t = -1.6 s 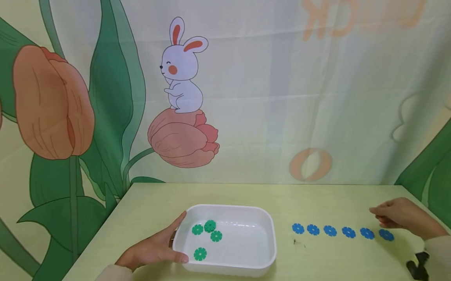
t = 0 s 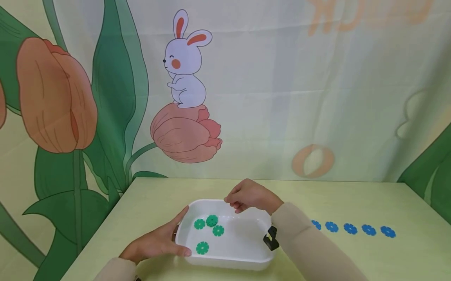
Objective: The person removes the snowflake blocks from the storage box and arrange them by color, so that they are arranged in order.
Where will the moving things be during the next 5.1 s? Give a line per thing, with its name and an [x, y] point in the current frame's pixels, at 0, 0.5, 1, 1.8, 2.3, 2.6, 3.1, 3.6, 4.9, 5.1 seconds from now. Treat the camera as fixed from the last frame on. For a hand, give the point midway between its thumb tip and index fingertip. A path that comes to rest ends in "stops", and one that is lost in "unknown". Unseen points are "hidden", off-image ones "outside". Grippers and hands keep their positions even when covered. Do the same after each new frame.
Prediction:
green snowflake block: [212, 221] [212, 221] [212, 221] [214, 225] [217, 223] [221, 213] [236, 205] [258, 203] [304, 227] [306, 231]
right hand: [227, 198] [219, 208] [216, 214] [215, 221] [219, 215] [223, 206] [239, 199] [259, 197] [301, 220] [303, 223]

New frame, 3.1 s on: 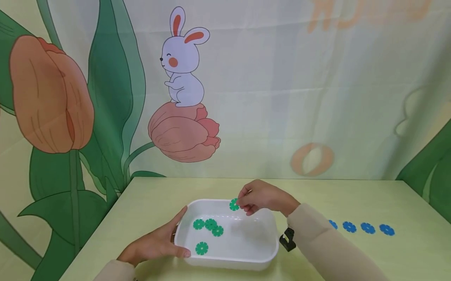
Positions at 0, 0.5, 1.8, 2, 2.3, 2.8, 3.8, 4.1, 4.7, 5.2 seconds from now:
green snowflake block: [235, 205] [257, 203] [303, 226] [305, 230] [305, 237] [304, 243] stops
right hand: [238, 199] [258, 197] [300, 219] [302, 222] [301, 227] [302, 234] [301, 236] [301, 229] [255, 202] [220, 204]

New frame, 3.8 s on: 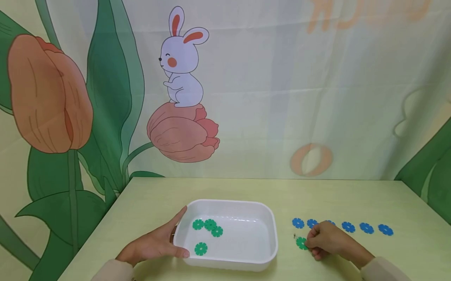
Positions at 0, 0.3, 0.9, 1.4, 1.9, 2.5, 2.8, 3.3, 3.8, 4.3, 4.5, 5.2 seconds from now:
green snowflake block: [211, 225] [211, 225] [211, 225] [211, 225] [211, 225] [211, 225] [211, 225] [212, 229] [215, 218] [227, 207] [233, 205] [257, 202]
right hand: [300, 236] [300, 229] [254, 203] [219, 204] [210, 209] [211, 218] [212, 221] [215, 222] [218, 213] [230, 204] [236, 203] [258, 198]

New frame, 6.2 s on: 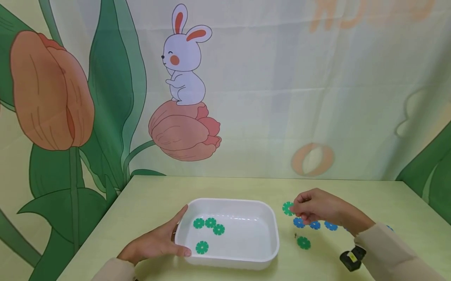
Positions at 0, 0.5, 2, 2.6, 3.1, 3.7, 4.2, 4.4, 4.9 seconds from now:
green snowflake block: [289, 208] [304, 218] [322, 244] stops
right hand: [287, 204] [303, 213] [319, 237] [318, 236] [300, 213] [250, 199] [219, 203] [213, 204] [206, 212]

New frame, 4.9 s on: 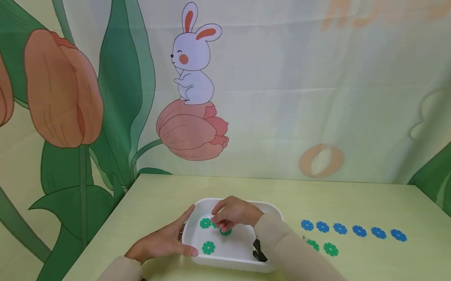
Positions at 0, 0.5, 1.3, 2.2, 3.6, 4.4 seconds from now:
green snowflake block: [205, 223] [205, 223] [204, 227] [206, 227] [243, 215] [271, 210]
right hand: [213, 212] [208, 218] [209, 222] [210, 219] [246, 208] [271, 205]

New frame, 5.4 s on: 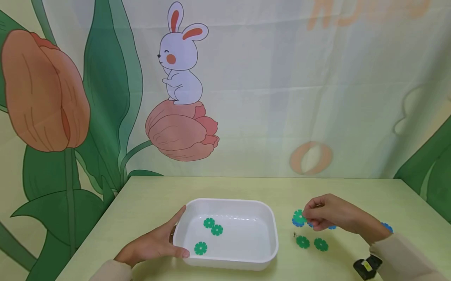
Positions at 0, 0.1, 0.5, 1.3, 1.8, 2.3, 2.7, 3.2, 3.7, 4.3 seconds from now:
green snowflake block: [300, 216] [303, 218] [317, 223] [339, 242] [339, 245] stops
right hand: [297, 210] [300, 211] [313, 216] [334, 232] [333, 237] [332, 237] [333, 238] [333, 238] [333, 237] [312, 216]

